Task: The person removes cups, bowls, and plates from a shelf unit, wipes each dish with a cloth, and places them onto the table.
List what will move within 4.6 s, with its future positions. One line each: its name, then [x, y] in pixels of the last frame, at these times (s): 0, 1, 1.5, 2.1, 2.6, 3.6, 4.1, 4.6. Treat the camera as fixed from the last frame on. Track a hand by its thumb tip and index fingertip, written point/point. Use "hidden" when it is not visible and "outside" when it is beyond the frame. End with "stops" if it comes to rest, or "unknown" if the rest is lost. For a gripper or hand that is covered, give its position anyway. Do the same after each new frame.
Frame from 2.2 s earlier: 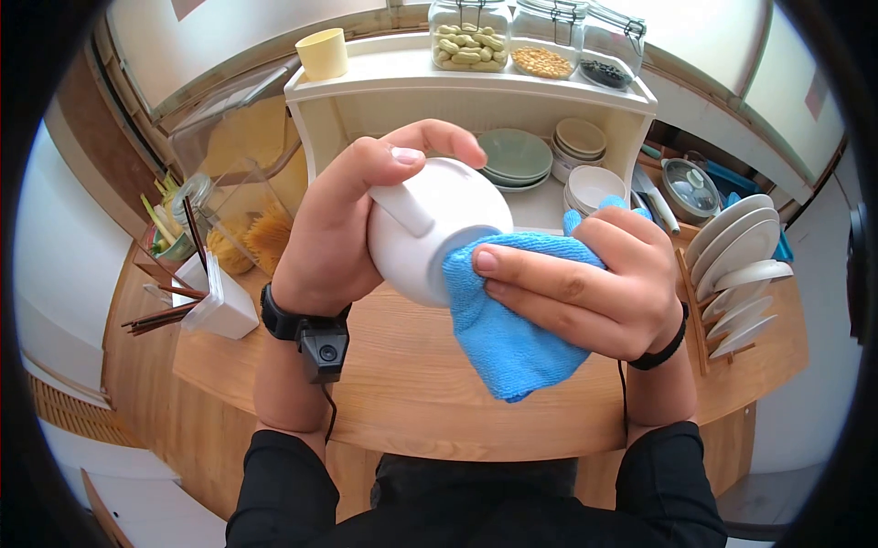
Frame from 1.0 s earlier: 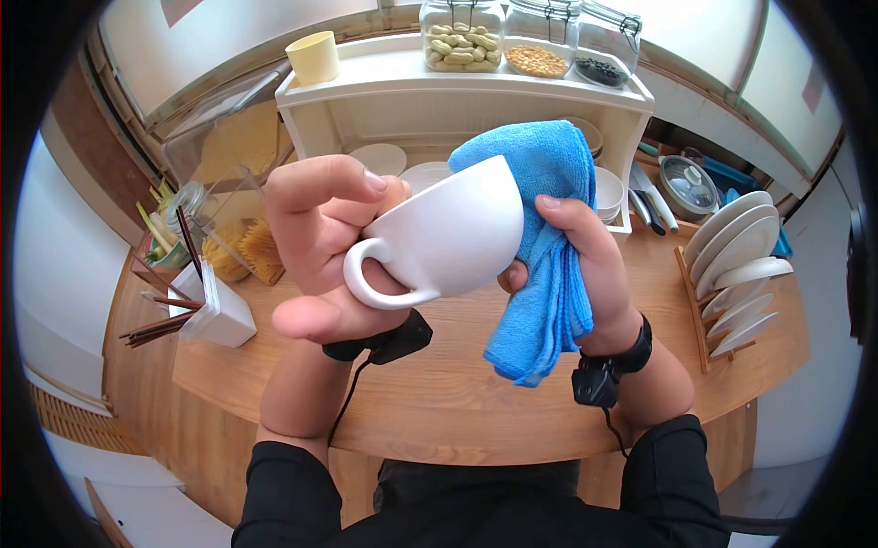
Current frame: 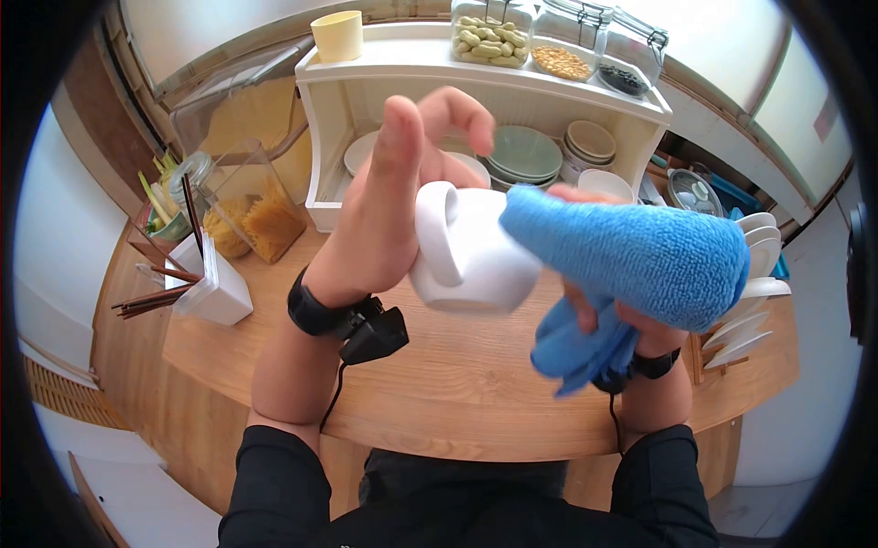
white ceramic cup: [475, 251] [473, 317] [555, 216] [526, 202] [547, 229] [579, 203] [579, 197] [505, 168]
blue cloth: [624, 267] [541, 319] [615, 182] [596, 233] [629, 194] [656, 165] [657, 195] [568, 219]
left hand: [381, 82]/[484, 144] [511, 156]/[527, 223] [585, 282]/[531, 122] [558, 268]/[526, 99] [559, 310]/[553, 155] [577, 288]/[547, 120] [595, 308]/[548, 122] [509, 166]/[512, 119]
right hand: [622, 285]/[551, 195] [524, 307]/[497, 283] [564, 191]/[597, 138] [554, 223]/[598, 162] [577, 205]/[604, 132] [605, 187]/[630, 141] [609, 192]/[670, 133] [526, 246]/[555, 185]

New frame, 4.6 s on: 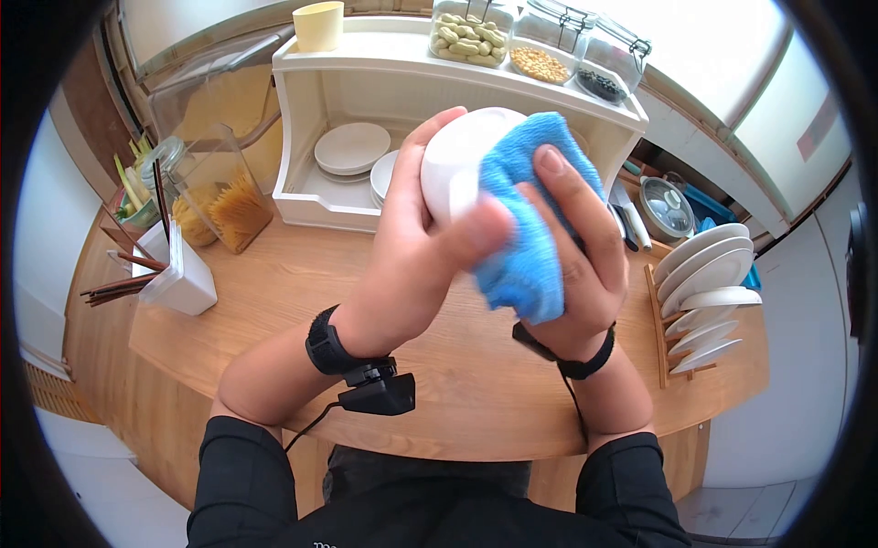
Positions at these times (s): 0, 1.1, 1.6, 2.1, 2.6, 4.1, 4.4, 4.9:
white ceramic cup: [466, 164] [412, 337] [429, 269] [438, 345] [432, 328] [439, 339] [437, 349] [426, 358]
blue cloth: [528, 219] [472, 354] [485, 350] [483, 355] [485, 365] [513, 361] [492, 354] [491, 383]
left hand: [467, 162]/[480, 116] [408, 266]/[438, 284] [395, 229]/[418, 223] [409, 298]/[440, 286] [409, 265]/[428, 274] [401, 290]/[419, 288] [383, 315]/[413, 299] [364, 277]/[408, 296]
right hand: [485, 245]/[516, 184] [462, 363]/[442, 318] [486, 356]/[474, 323] [470, 375]/[472, 334] [481, 370]/[476, 341] [489, 377]/[499, 326] [475, 374]/[475, 321] [475, 388]/[470, 360]

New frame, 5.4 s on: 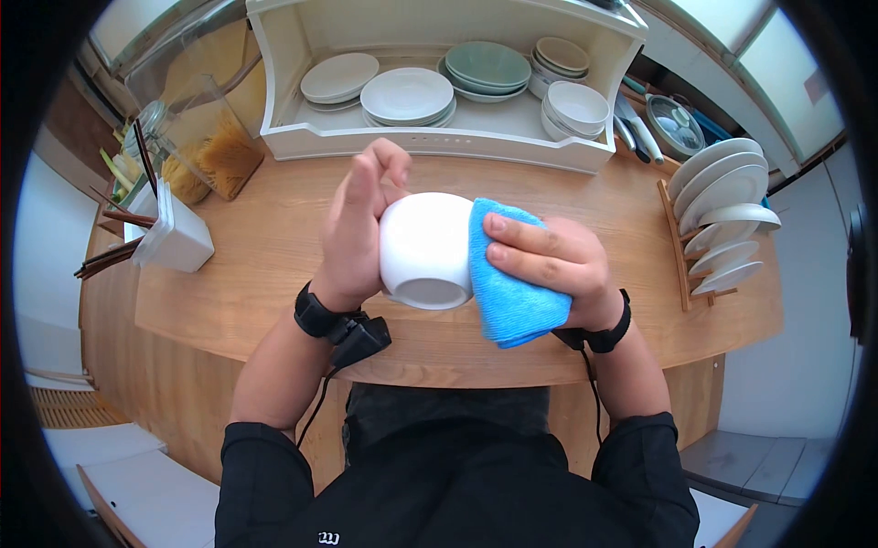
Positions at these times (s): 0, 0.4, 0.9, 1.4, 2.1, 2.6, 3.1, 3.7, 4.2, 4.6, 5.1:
white ceramic cup: [428, 251] [449, 302] [415, 289] [456, 254] [474, 234] [460, 224] [461, 251] [464, 237] [491, 304] [498, 252] [502, 232]
blue cloth: [514, 278] [527, 285] [486, 366] [528, 303] [542, 242] [589, 286] [540, 241] [518, 259] [520, 261] [547, 240] [558, 227]
left hand: [341, 148]/[395, 176] [428, 177]/[458, 213] [378, 161]/[415, 192] [427, 182]/[485, 205] [432, 185]/[489, 197] [419, 195]/[479, 169] [417, 201]/[497, 185] [441, 179]/[495, 209] [490, 315]/[509, 226] [514, 320]/[486, 176] [474, 253]/[479, 182]
right hand: [503, 295]/[489, 250] [503, 313]/[488, 252] [496, 364]/[457, 381] [495, 333]/[492, 278] [512, 266]/[515, 200] [642, 281]/[534, 246] [497, 282]/[523, 198] [504, 263]/[487, 263] [493, 278]/[493, 227] [524, 248]/[546, 200] [538, 225]/[558, 179]

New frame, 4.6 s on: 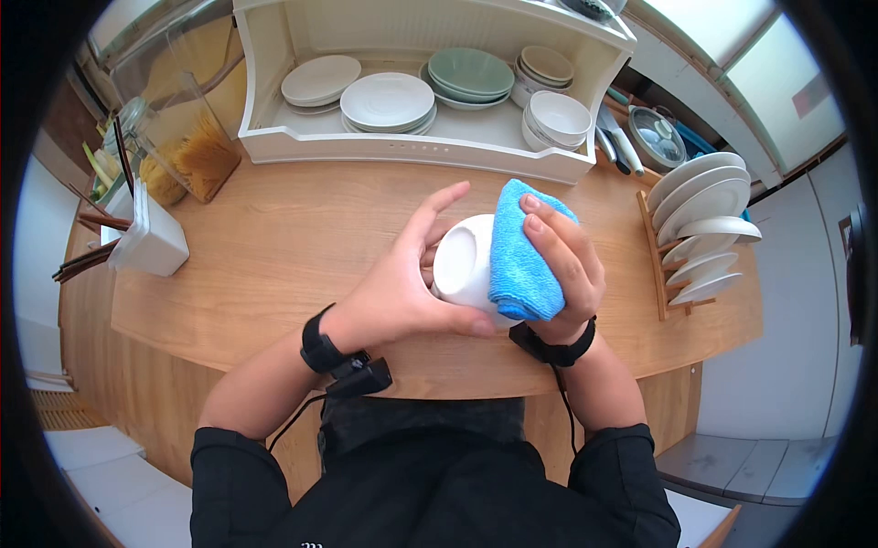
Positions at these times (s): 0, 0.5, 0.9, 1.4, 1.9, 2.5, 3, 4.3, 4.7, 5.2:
white ceramic cup: [473, 267] [478, 246] [483, 263] [480, 273] [479, 305] [457, 279] [429, 239] [465, 255] [416, 206] [390, 174]
blue cloth: [524, 256] [536, 243] [541, 245] [540, 255] [506, 254] [488, 243] [523, 273] [545, 298] [578, 222] [523, 212]
left hand: [489, 336]/[464, 188] [449, 265]/[457, 194] [440, 253]/[469, 198] [442, 243]/[462, 216] [458, 257]/[462, 240] [434, 211]/[484, 235] [397, 180]/[475, 197] [475, 302]/[508, 261] [439, 253]/[430, 179] [409, 208]/[369, 148]
right hand: [501, 263]/[524, 216] [515, 239]/[538, 194] [503, 261]/[520, 199] [495, 271]/[527, 203] [476, 280]/[474, 228] [495, 239]/[492, 198] [501, 282]/[507, 237] [527, 238]/[490, 252] [616, 180]/[574, 177] [545, 172]/[511, 183]

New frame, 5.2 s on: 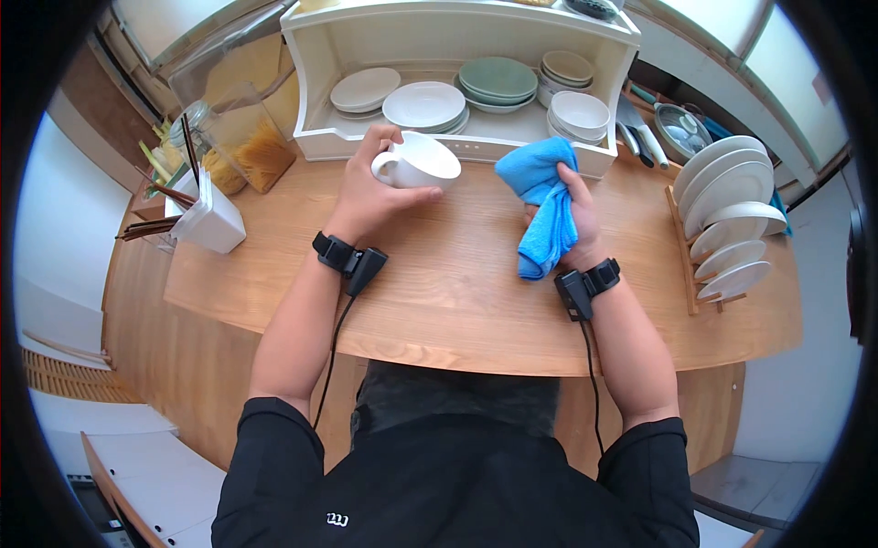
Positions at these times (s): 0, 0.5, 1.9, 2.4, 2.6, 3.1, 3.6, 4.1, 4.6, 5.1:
white ceramic cup: [420, 163] [481, 197] [466, 227] [480, 303] [483, 270] [470, 228] [468, 243] [457, 238] [448, 275] [423, 232]
blue cloth: [543, 199] [537, 192] [520, 217] [523, 292] [532, 274] [486, 261] [509, 263] [526, 216] [504, 269] [505, 254]
left hand: [436, 191]/[402, 142] [464, 180]/[485, 179] [437, 186]/[463, 207] [466, 314]/[447, 278] [476, 274]/[482, 214] [472, 250]/[478, 195] [444, 210]/[481, 209] [432, 208]/[482, 195] [465, 232]/[485, 235] [428, 193]/[466, 216]
right hand: [561, 161]/[531, 173] [529, 190]/[529, 169] [519, 238]/[511, 224] [530, 315]/[504, 296] [536, 298]/[515, 278] [502, 266]/[479, 243] [510, 283]/[491, 257] [513, 238]/[511, 193] [506, 280]/[479, 256] [502, 266]/[487, 230]

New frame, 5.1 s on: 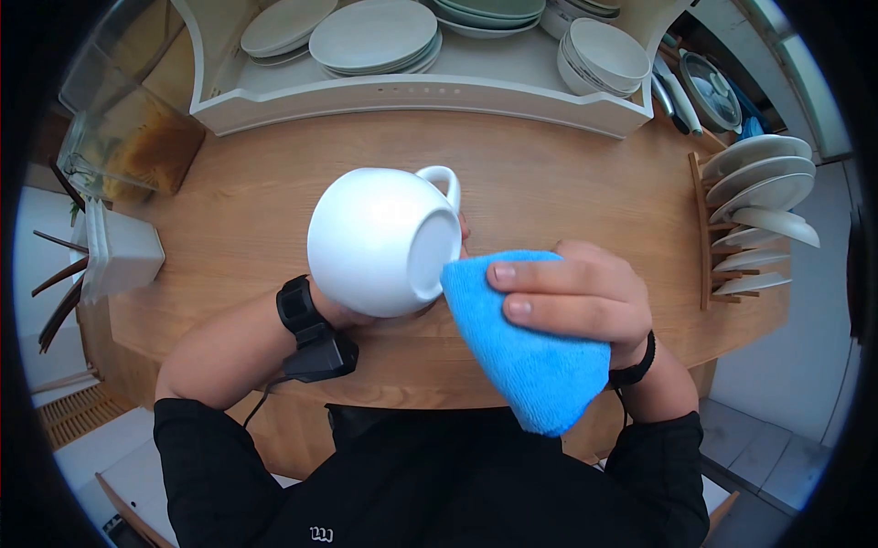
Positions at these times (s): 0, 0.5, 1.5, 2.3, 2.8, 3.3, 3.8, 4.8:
white ceramic cup: [384, 241] [403, 247] [383, 220] [284, 182] [296, 175] [283, 179] stops
blue cloth: [532, 340] [503, 337] [586, 262] [567, 199] [564, 204] [558, 206] [554, 213] [562, 202]
stack of small white plates: [287, 27] [287, 27] [287, 27] [287, 27] [287, 27] [287, 27] [297, 16] outside
left hand: [385, 188]/[449, 216] [444, 289]/[475, 224] [410, 245]/[437, 209] [277, 152]/[284, 136] [254, 145]/[253, 154] [273, 31]/[255, 50] [275, 37]/[264, 45] outside
right hand: [521, 343]/[505, 309] [523, 323]/[485, 299] [573, 277]/[546, 218] [571, 183]/[548, 161] [562, 183]/[543, 173] [554, 193]/[536, 179] [545, 201]/[531, 186] [561, 185]/[542, 170]

